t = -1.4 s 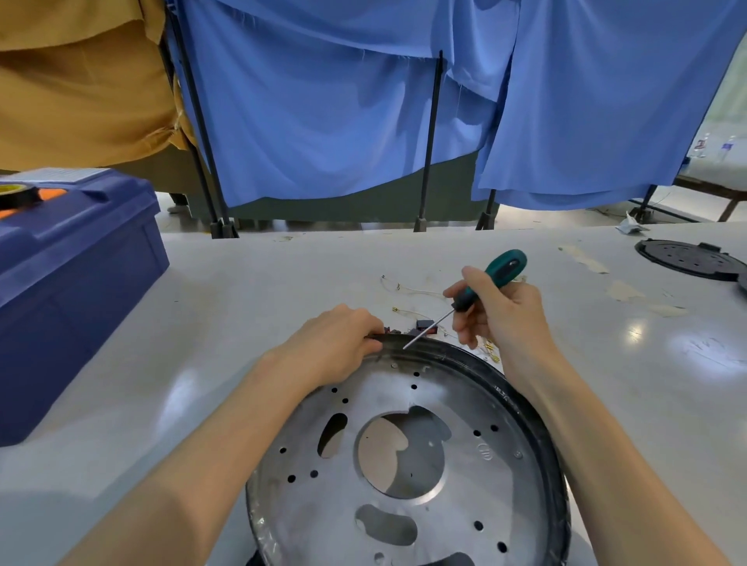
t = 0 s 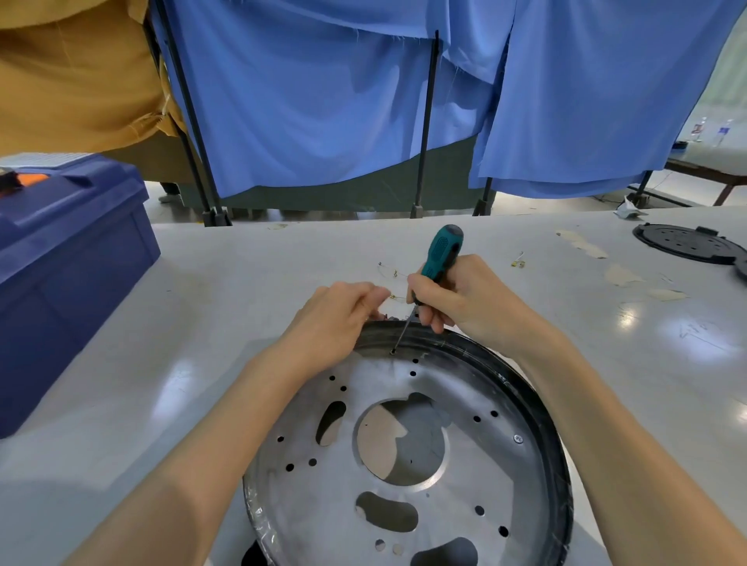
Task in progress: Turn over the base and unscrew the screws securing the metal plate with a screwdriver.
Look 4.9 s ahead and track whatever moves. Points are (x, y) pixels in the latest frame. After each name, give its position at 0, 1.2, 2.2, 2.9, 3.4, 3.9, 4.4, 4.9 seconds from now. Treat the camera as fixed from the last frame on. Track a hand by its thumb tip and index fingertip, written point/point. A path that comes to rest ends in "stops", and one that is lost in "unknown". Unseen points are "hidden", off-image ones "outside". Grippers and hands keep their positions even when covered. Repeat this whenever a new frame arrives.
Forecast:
teal-handled screwdriver: (427, 280) (402, 269) (407, 271) (402, 271) (394, 271) (394, 270) (391, 271) (399, 271)
left hand: (385, 286)/(394, 291) (420, 222)/(412, 207) (403, 248)/(426, 199) (411, 231)/(421, 199) (405, 221)/(404, 211) (413, 225)/(416, 200) (410, 226)/(411, 200) (414, 220)/(419, 205)
right hand: (407, 275)/(413, 307) (384, 285)/(385, 294) (398, 286)/(386, 289) (387, 288)/(378, 293) (393, 289)/(380, 284) (384, 287)/(388, 280) (380, 292)/(391, 283) (383, 288)/(389, 275)

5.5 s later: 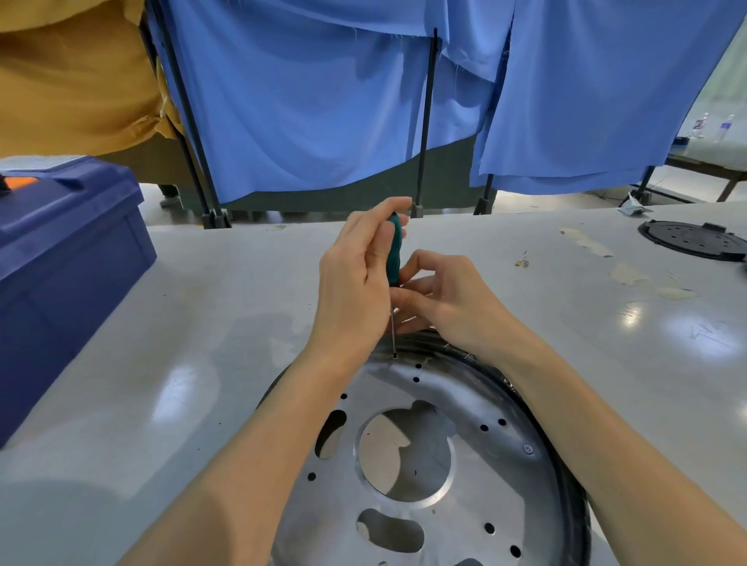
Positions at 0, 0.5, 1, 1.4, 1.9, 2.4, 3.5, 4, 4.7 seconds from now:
left hand: (383, 220)/(406, 198) (394, 220)/(410, 196) (390, 221)/(406, 202) (395, 221)/(410, 203) (400, 223)/(402, 199) (417, 226)/(413, 193) (396, 220)/(416, 201) (410, 228)/(411, 189) (396, 223)/(405, 199)
right hand: (388, 293)/(397, 292) (385, 292)/(392, 290) (389, 286)/(383, 278) (392, 287)/(385, 283) (388, 286)/(385, 283) (383, 287)/(385, 277) (391, 288)/(389, 289) (386, 288)/(387, 279) (391, 284)/(392, 277)

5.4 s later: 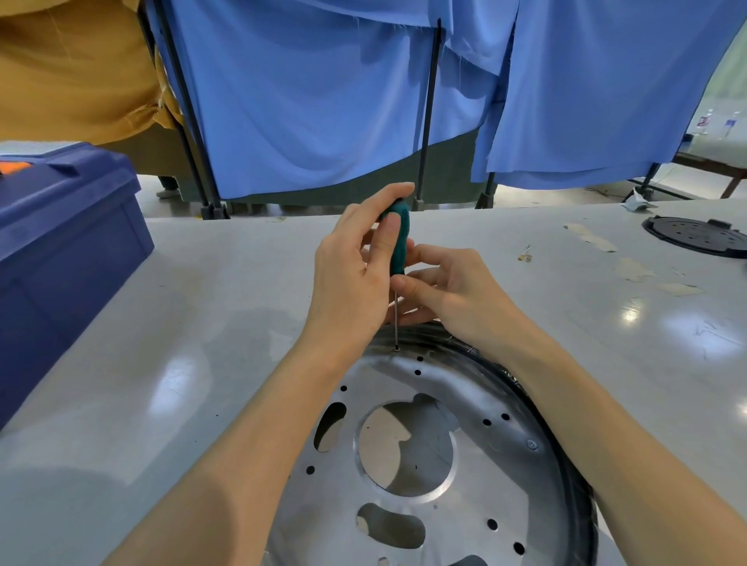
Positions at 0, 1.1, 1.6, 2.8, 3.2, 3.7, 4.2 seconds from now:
left hand: (392, 212)/(406, 183) (391, 212)/(402, 188) (396, 215)/(406, 186) (418, 223)/(406, 189) (417, 216)/(412, 181) (397, 217)/(411, 185) (404, 219)/(409, 185)

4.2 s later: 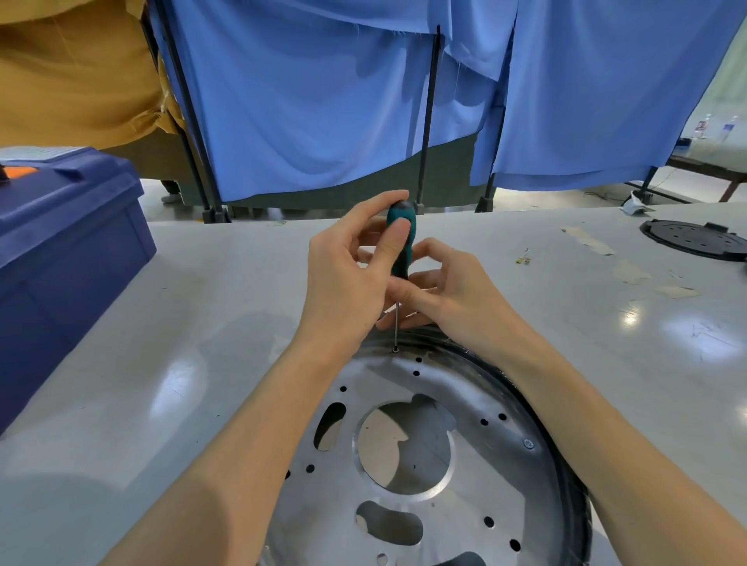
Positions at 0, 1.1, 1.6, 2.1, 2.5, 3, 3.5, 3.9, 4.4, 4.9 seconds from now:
left hand: (402, 223)/(406, 189) (417, 227)/(415, 196) (393, 217)/(410, 188) (409, 229)/(404, 197) (419, 232)/(411, 196) (402, 217)/(406, 202) (415, 234)/(405, 204) (415, 232)/(414, 202) (406, 232)/(403, 206) (425, 232)/(409, 200)
right hand: (385, 279)/(389, 271) (385, 282)/(385, 271) (399, 273)/(385, 269) (387, 279)/(389, 268) (388, 276)/(388, 271) (402, 274)/(384, 271) (383, 286)/(384, 266) (389, 289)/(385, 275) stops

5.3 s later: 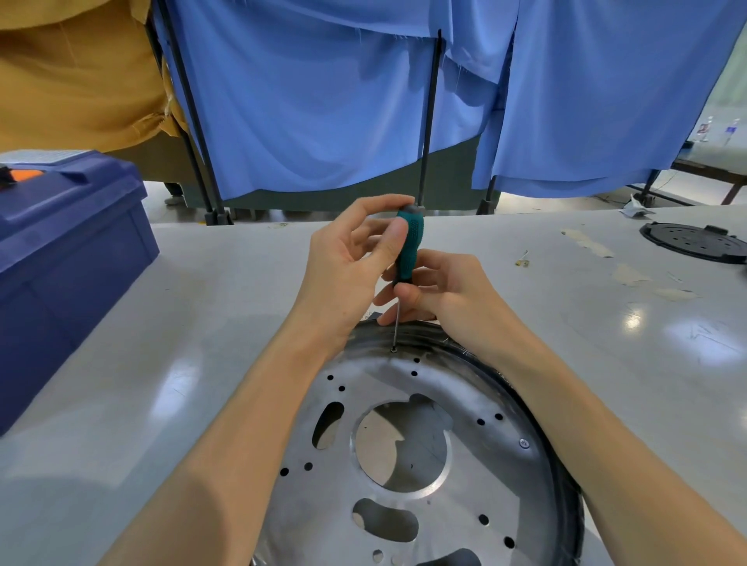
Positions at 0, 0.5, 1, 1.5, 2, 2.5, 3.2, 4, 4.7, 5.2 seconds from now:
teal-handled screwdriver: (405, 266) (395, 267) (420, 254) (466, 259) (441, 299) (441, 301) (442, 300) (443, 300) (443, 301) (451, 291)
small silver screw: (394, 349) (394, 349) (394, 349) hidden hidden hidden hidden hidden hidden (402, 323)
left hand: (409, 226)/(413, 204) (425, 242)/(391, 211) (378, 291)/(384, 291) (390, 333)/(397, 326) (392, 327)/(401, 323) (394, 331)/(409, 324) (413, 327)/(427, 310) (401, 334)/(412, 323) (392, 329)/(404, 327) (396, 292)/(405, 294)
right hand: (394, 288)/(385, 276) (388, 287)/(383, 270) (417, 268)/(410, 264) (456, 272)/(470, 256) (427, 309)/(442, 298) (424, 307)/(440, 298) (430, 307)/(430, 306) (425, 307)/(438, 320) (428, 310)/(436, 319) (436, 296)/(436, 305)

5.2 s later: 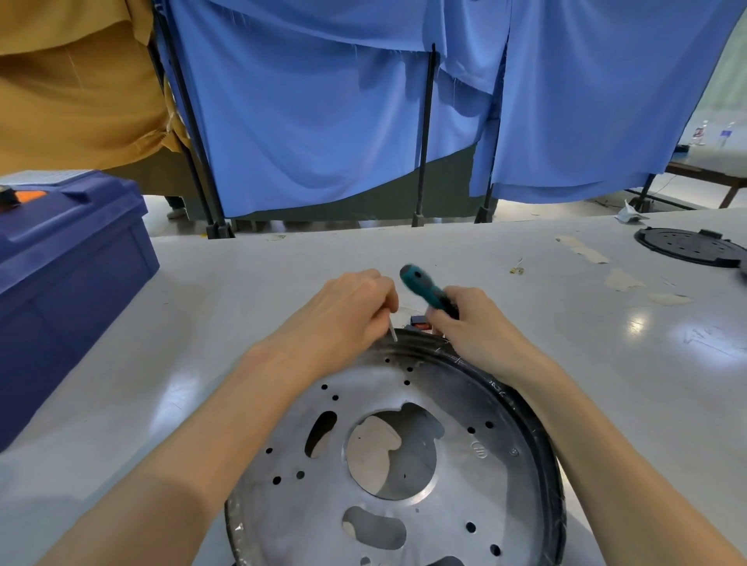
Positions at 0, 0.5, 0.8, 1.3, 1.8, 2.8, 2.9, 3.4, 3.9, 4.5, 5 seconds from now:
teal-handled screwdriver: (442, 301) (455, 294) (501, 296) (502, 337) (475, 315) (458, 327) (457, 328) (442, 339) (424, 334) (420, 343) (403, 335)
round black base with metal plate: (396, 478) (396, 478) (397, 479) (389, 485) (380, 474) (380, 490) (379, 490) (359, 483) (328, 474) (253, 460) (248, 462)
small silver screw: (393, 334) (423, 301) hidden hidden hidden hidden hidden hidden hidden hidden hidden
left hand: (388, 304)/(396, 305) (420, 287)/(429, 279) (401, 339)/(399, 322) (387, 346)/(387, 351) (381, 332)/(376, 344) (384, 433)/(424, 300) (388, 420)/(426, 296) (365, 409)/(417, 319) (347, 401)/(403, 317) (286, 382)/(325, 304) (279, 378)/(315, 302)
right hand: (428, 306)/(428, 315) (420, 311)/(419, 305) (480, 310)/(482, 316) (492, 351)/(508, 353) (455, 330)/(467, 338) (433, 338)/(450, 346) (434, 339)/(452, 349) (439, 361)/(443, 369) (427, 368)/(429, 376) (408, 364)/(410, 369) (392, 394)/(387, 390)

